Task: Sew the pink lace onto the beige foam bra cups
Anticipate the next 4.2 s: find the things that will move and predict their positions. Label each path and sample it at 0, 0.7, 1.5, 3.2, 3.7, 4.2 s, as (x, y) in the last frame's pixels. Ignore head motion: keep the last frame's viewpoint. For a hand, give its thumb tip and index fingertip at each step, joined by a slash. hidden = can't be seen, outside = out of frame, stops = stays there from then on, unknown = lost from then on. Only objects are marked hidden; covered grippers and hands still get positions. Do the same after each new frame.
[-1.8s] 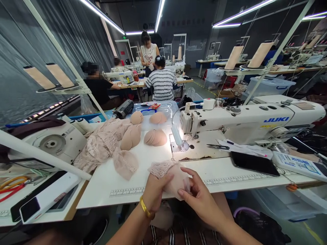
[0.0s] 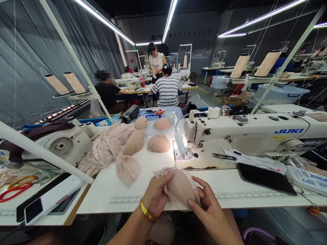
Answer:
beige foam bra cup with pink lace: (179, 187) (185, 178) (186, 175) (187, 167) (190, 162) (190, 159)
left hand: (173, 170)/(175, 170) (182, 177)/(180, 179) (181, 172)/(181, 175) (184, 159)/(181, 164) (184, 153)/(180, 155) (183, 156)/(186, 160)
right hand: (191, 198)/(191, 179) (194, 158)/(189, 164) (197, 156)/(190, 159) (197, 165)/(195, 171) (199, 159)/(193, 158) (199, 155)/(194, 156)

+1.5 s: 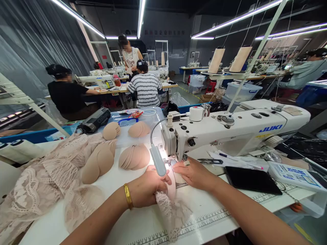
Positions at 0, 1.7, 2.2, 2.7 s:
beige foam bra cup with pink lace: (172, 201) (172, 191) (175, 181) (175, 175)
left hand: (165, 199)/(165, 204) (166, 180)/(163, 187) (167, 170)/(161, 175) (165, 174)/(169, 179)
right hand: (182, 170)/(174, 175) (183, 185)/(182, 193) (186, 173)/(178, 174) (184, 168)/(179, 169)

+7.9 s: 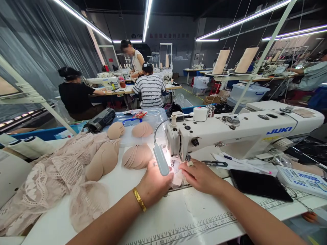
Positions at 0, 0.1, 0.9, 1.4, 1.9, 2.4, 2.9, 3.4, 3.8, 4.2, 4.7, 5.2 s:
beige foam bra cup with pink lace: (176, 176) (175, 173) (172, 172) (162, 158) hidden hidden hidden hidden hidden hidden hidden hidden
pink lace piece: (89, 205) (89, 205) (89, 205) (89, 205) (59, 225) outside outside outside (142, 234) outside outside (145, 180)
beige foam bra cup: hidden hidden hidden hidden (133, 166) (133, 166) (133, 166) (133, 166) (139, 160) (136, 217) (144, 236) (157, 183)
left hand: (171, 181)/(172, 183) (173, 187)/(175, 187) (171, 177)/(172, 177) (167, 165)/(167, 170) (101, 238)/(110, 217) (107, 227)/(111, 227) (126, 224)/(119, 227) (131, 198)/(126, 198) (122, 159)/(128, 152) (132, 197)/(131, 201) (147, 217)/(146, 210) (157, 191)/(159, 198)
right hand: (186, 172)/(181, 173) (186, 177)/(181, 181) (183, 175)/(182, 181) (182, 173)/(177, 176) (180, 182)/(176, 184) (142, 238)/(148, 228) (154, 206)/(160, 207) (157, 194)/(162, 196) (159, 185)/(163, 183) (170, 180)/(169, 181) (164, 220)/(156, 219) (169, 189)/(167, 193)

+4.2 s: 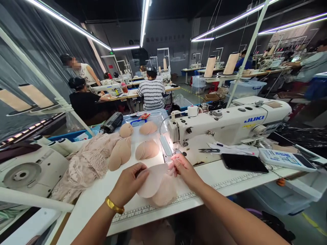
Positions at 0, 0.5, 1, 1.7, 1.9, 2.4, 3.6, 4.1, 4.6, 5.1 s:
pink lace piece: (166, 191) (158, 195) (155, 160) (151, 162) (150, 162) (155, 155) (161, 149) (160, 159) (159, 174) (163, 188)
beige foam bra cup: (152, 180) (158, 184) (164, 164) (162, 160) (161, 160) (165, 156) (167, 152) (166, 164) (165, 184) (166, 189)
left hand: (148, 170)/(147, 175) (159, 182)/(158, 178) (164, 170)/(166, 175) (167, 165)/(168, 170) (169, 165)/(170, 168) (172, 159)/(174, 160) (170, 156)/(172, 157) unknown
right hand: (173, 158)/(172, 161) (170, 178)/(165, 176) (173, 169)/(172, 173) (179, 163)/(173, 166) (179, 163)/(173, 166) (182, 160)/(177, 161) (183, 160)/(179, 162) (170, 163)/(169, 154) (167, 191)/(162, 174) (172, 187)/(177, 167)

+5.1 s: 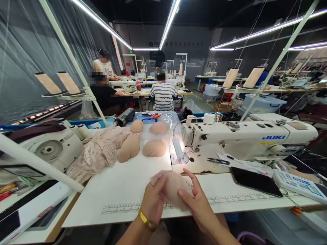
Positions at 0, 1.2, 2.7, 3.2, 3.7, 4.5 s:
pink lace piece: (172, 186) (171, 177) (198, 182) (193, 177) (187, 171) (186, 165)
beige foam bra cup: (174, 189) (174, 182) (190, 172) (187, 169) (183, 164) (181, 159)
left hand: (167, 176)/(169, 172) (179, 186)/(183, 185) (183, 184)/(191, 184) (182, 177)/(187, 179) unknown
right hand: (181, 188)/(184, 170) (186, 190)/(187, 166) (193, 162)/(187, 162) (194, 162)/(189, 164) (195, 165)/(191, 168) (195, 158)/(191, 159)

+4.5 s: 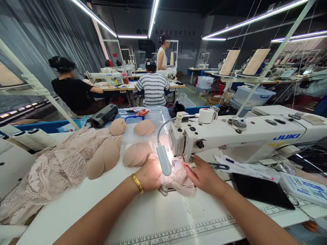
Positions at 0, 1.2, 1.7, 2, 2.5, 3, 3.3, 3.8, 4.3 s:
pink lace piece: (177, 178) (177, 172) (177, 174) (175, 171) (173, 168) stops
beige foam bra cup: (171, 170) (165, 158) stops
left hand: (166, 176)/(168, 177) (170, 204)/(172, 180) (167, 185)/(176, 183) unknown
right hand: (188, 168)/(184, 169) (188, 168)/(183, 172) (189, 173)/(186, 176) (181, 172)/(177, 172) (181, 171)/(178, 170) (186, 167)/(186, 170) (187, 166)/(187, 169) (187, 166)/(186, 168) (187, 167)/(188, 170)

